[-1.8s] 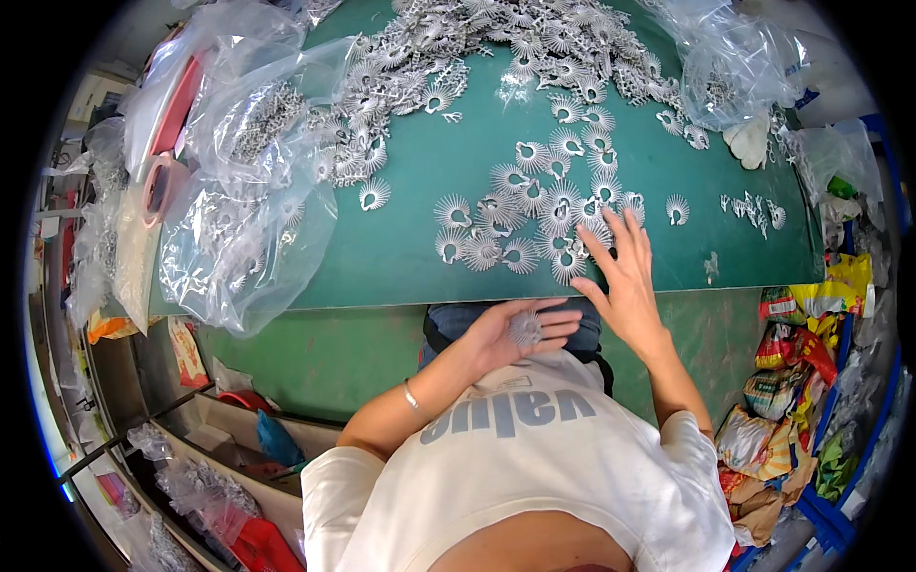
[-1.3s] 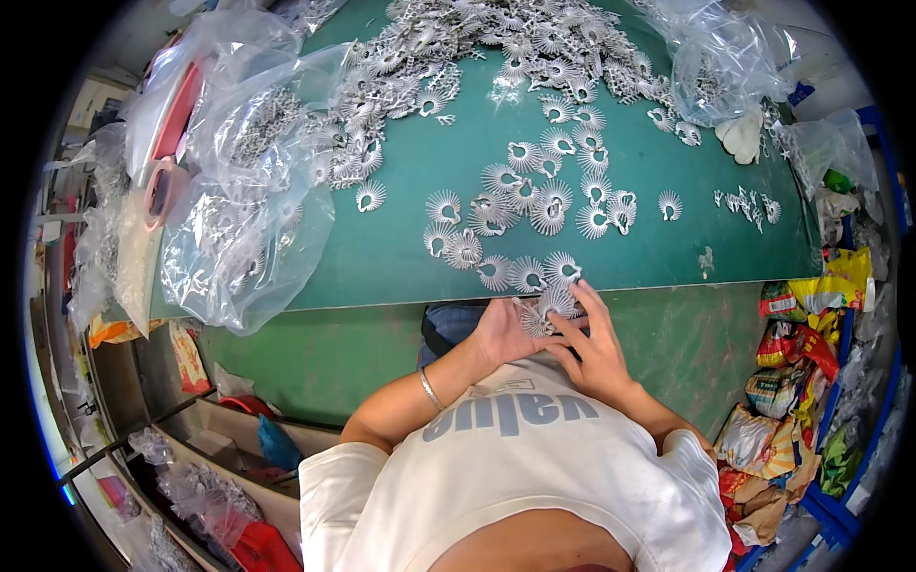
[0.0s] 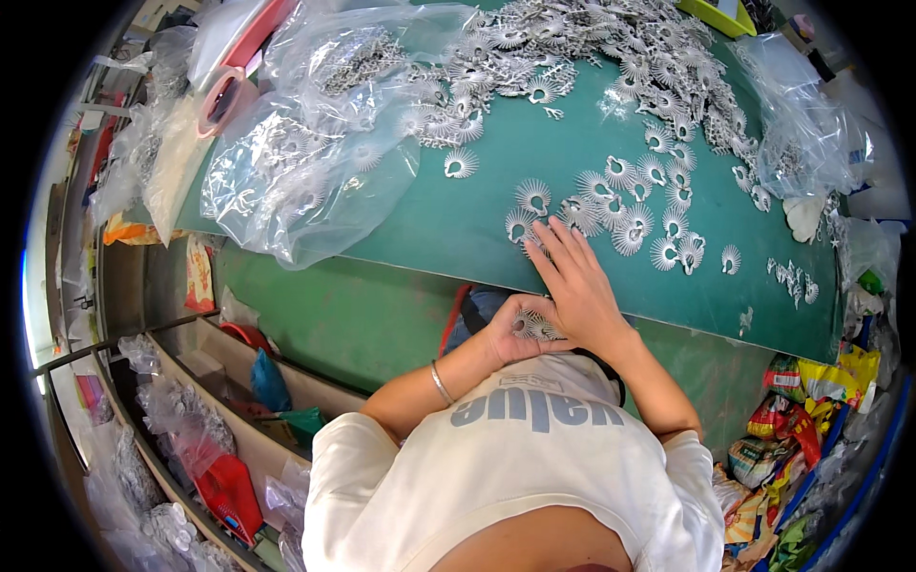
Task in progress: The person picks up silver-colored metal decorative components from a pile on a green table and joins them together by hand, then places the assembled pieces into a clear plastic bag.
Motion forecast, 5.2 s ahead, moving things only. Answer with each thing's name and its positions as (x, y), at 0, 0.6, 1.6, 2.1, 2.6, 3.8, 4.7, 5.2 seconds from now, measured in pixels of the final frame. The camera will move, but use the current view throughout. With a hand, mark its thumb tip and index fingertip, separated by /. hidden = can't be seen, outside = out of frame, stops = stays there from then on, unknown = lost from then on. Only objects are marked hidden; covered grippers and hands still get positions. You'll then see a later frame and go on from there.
bunch of silver fan-shaped ornaments: (537, 326) (536, 327) (304, 191) (329, 195) stops
left hand: (536, 294)/(563, 295) (534, 280)/(563, 287) (276, 195)/(283, 173) (543, 232)/(545, 184) (589, 260)/(608, 228) (620, 225)/(633, 202) (618, 221)/(634, 202) (632, 179)/(633, 169)
right hand: (530, 308)/(533, 251) (530, 340)/(524, 299) (610, 278)/(604, 267) (642, 240)/(666, 198) (652, 188)/(663, 152) (672, 170)/(675, 160) (638, 170)/(639, 154) (671, 144)/(671, 141)

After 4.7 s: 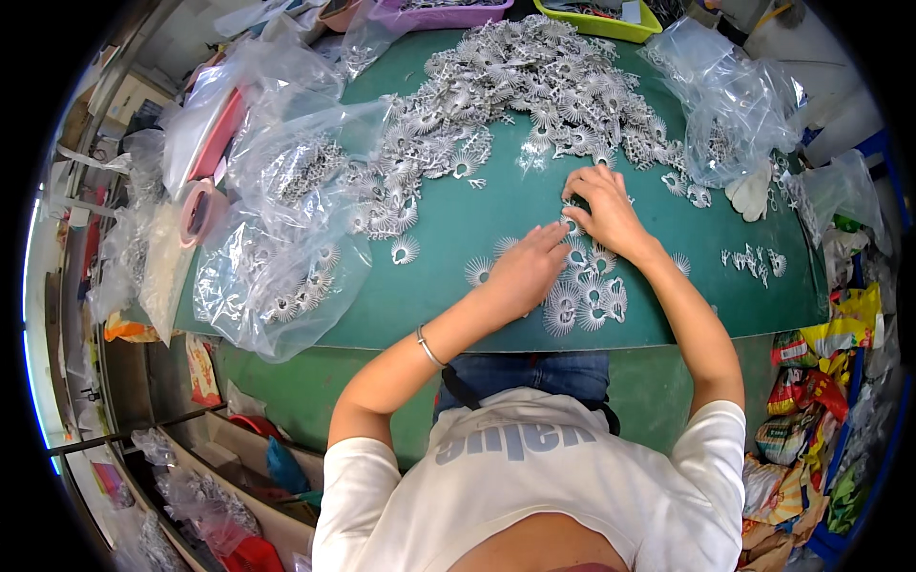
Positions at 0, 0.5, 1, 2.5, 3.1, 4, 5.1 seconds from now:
bunch of silver fan-shaped ornaments: (585, 293) (585, 293) (592, 299) (542, 387) (520, 396) (529, 374) (518, 392)
left hand: (559, 265)/(570, 244) (563, 222)/(562, 213) (572, 319)/(584, 311) (553, 357)/(569, 368) (534, 362)/(555, 379) (527, 333)/(571, 341) (524, 353)/(553, 360)
right hand: (571, 211)/(568, 196) (593, 177)/(593, 174) (603, 310)/(600, 264) (594, 368)/(602, 361) (648, 313)/(651, 311) (550, 324)/(540, 262) (524, 413)/(515, 391)

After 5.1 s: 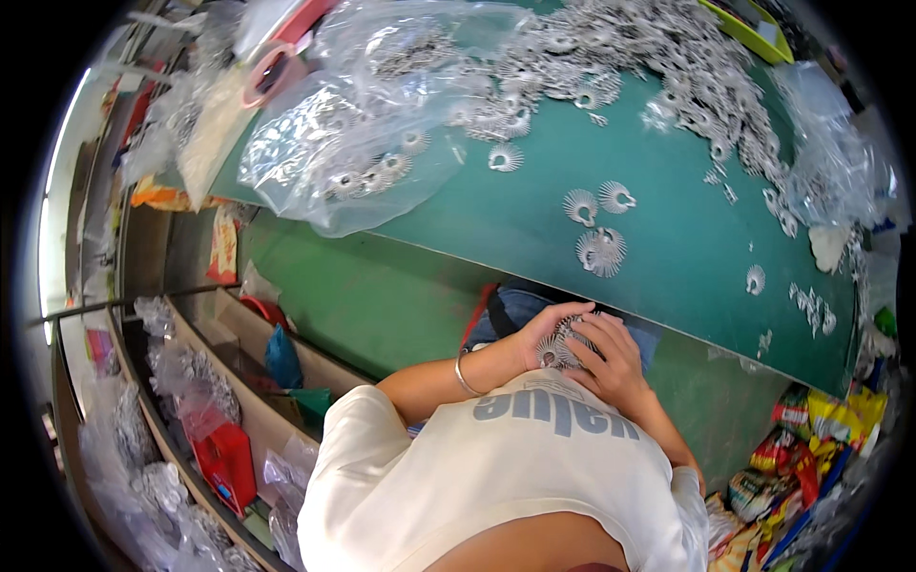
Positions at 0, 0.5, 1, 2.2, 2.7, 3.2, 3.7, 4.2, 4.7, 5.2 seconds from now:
bunch of silver fan-shaped ornaments: (567, 345) (535, 299) (349, 151) (370, 156) stops
small bunch of silver fan-shaped ornaments: (598, 229) (598, 229) (598, 229) (575, 223) (565, 276) (579, 319) (573, 324) (578, 332) (596, 345) (598, 286)
single silver fan-shaped ornament: (756, 280) (756, 280) (756, 280) (756, 280) (756, 280) (756, 280) (756, 280) (755, 278) (735, 286) (622, 271)
left hand: (587, 306)/(612, 323) (515, 253)/(545, 251) (297, 161)/(313, 135) (568, 301)/(598, 318) (556, 266)/(605, 281) (580, 288)/(607, 304) (579, 300)/(593, 305) (578, 313)/(598, 313) (606, 320)/(627, 327) (591, 257)/(625, 243)
right hand: (570, 368)/(572, 341) (563, 334)/(570, 299) (617, 287)/(628, 256) (575, 290)/(558, 224) (568, 331)/(550, 285) (608, 132)/(610, 121) (785, 264)/(790, 264) (756, 287)/(769, 273) (723, 287)/(732, 283) (652, 333)/(657, 322)

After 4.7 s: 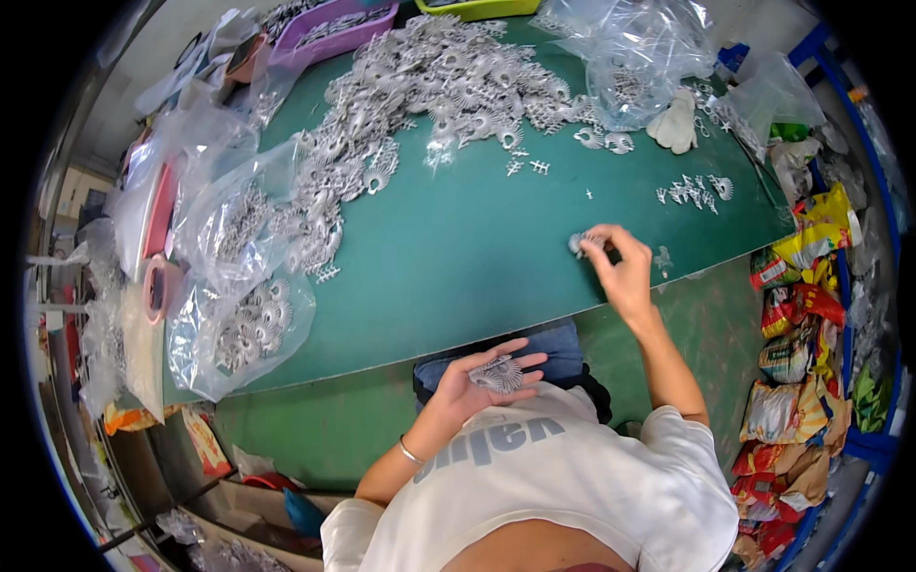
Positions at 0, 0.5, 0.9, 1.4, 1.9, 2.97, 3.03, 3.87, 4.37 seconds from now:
small bunch of silver fan-shaped ornaments: (497, 375) (455, 334) (285, 328) hidden hidden hidden hidden hidden hidden
single silver fan-shaped ornament: (584, 245) (463, 311) hidden hidden hidden hidden hidden hidden hidden
left hand: (492, 350)/(524, 340) (437, 315)/(464, 281) (269, 322)/(271, 306) (321, 296)/(294, 282) (386, 313)/(383, 295) (397, 317)/(387, 300) (397, 316)/(387, 299) (395, 320)/(387, 301) (392, 317)/(381, 298)
right hand: (582, 249)/(588, 240) (526, 340)/(522, 329) (512, 347)/(510, 341) (511, 332)/(507, 327) (529, 7)/outside unknown

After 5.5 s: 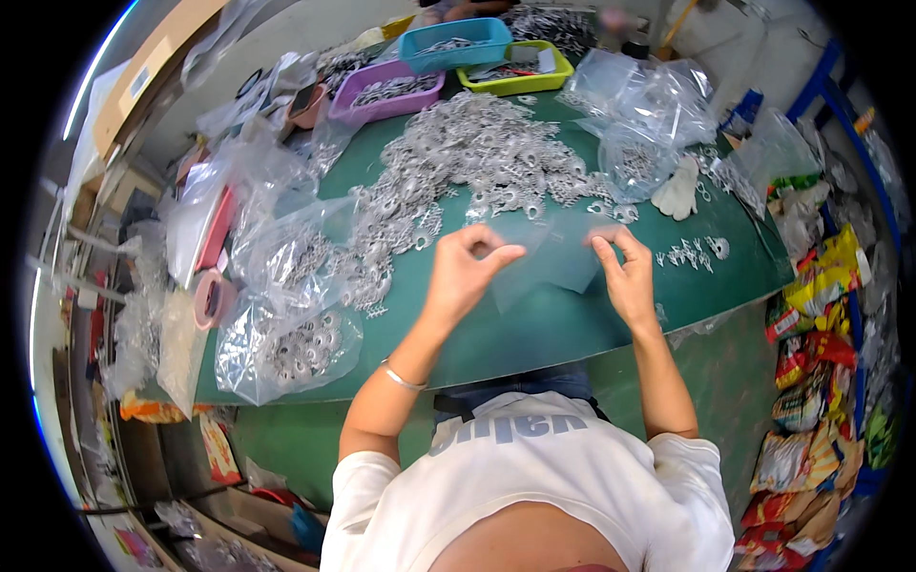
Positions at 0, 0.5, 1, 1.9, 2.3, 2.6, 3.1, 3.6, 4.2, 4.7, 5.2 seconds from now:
small clear plastic bag: (547, 257) (524, 253) (551, 272) (549, 261) (554, 266) (551, 266) (549, 278) (548, 278) (547, 280) (566, 268) (580, 259)
bunch of small silver metal bits: (684, 255) (684, 255) (684, 255) (662, 260) (656, 268) (690, 252) (696, 261) (681, 247) (675, 259) (591, 314) (572, 270)
left hand: (521, 252)/(504, 259) (506, 257)/(496, 256) (549, 288)/(533, 289) (542, 280)/(542, 275) (547, 291)/(549, 284) (543, 291)/(542, 286) (538, 292)/(538, 287) (536, 294)/(535, 290) (537, 297)/(534, 292) (562, 285)/(561, 277) (558, 262)/(560, 257)
right hand: (590, 243)/(588, 245) (576, 256)/(589, 247) (573, 289)/(588, 300) (651, 269)/(673, 236) (650, 268)/(656, 255) (684, 243)/(686, 237) (683, 255)/(694, 259) (668, 247)/(679, 249) (669, 235)/(669, 241) (590, 293)/(574, 291) (615, 281)/(607, 253)

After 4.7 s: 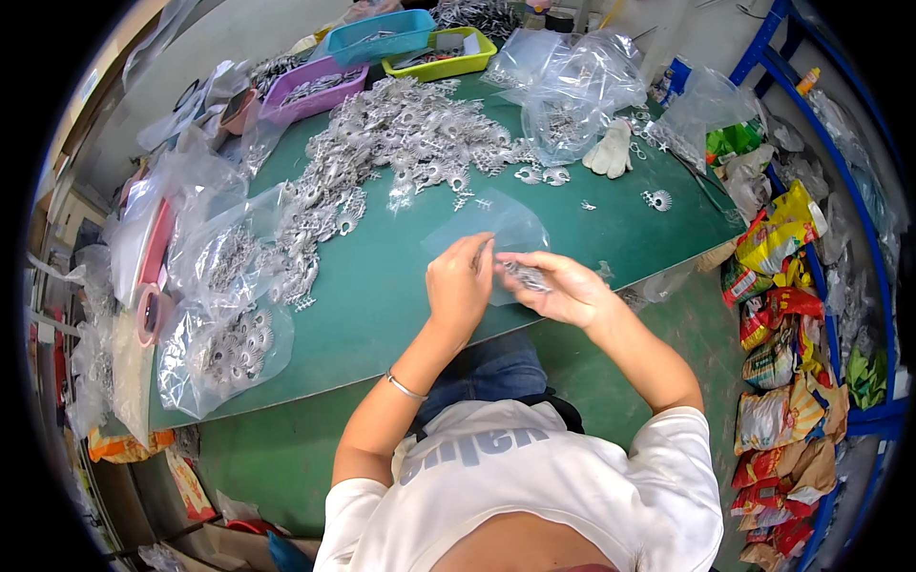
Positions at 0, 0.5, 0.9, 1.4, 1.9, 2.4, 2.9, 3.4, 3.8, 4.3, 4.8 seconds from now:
small clear plastic bag: (497, 236) (511, 226) (504, 243) (516, 231) (587, 186) (627, 172) (621, 199) (609, 212) stops
bunch of small silver metal bits: (527, 276) (501, 233) (495, 236) (508, 234) hidden hidden hidden (574, 189) stops
silver fan ornament with attached bits: (658, 200) (658, 200) (658, 200) (658, 200) (662, 204) (665, 207) (658, 225) (611, 262) (545, 280) (512, 282) (501, 292)
left hand: (491, 247)/(488, 239) (483, 224)/(486, 220) (480, 214)/(483, 209) (505, 207)/(501, 193) (590, 128)/(589, 113) (605, 134)/(608, 128) (615, 171)/(611, 140) (598, 276)/(598, 245) (527, 294)/(524, 274) (487, 297)/(492, 289) (476, 306)/(485, 296)
right hand: (522, 250)/(505, 251) (548, 236)/(537, 211) (588, 207)/(593, 200) (551, 231)/(553, 229) (645, 190)/(640, 187) (668, 206)/(668, 207) (670, 228)/(666, 226) (631, 263)/(627, 261) (559, 279)/(565, 280) (519, 279)/(523, 281) (504, 285)/(509, 289)

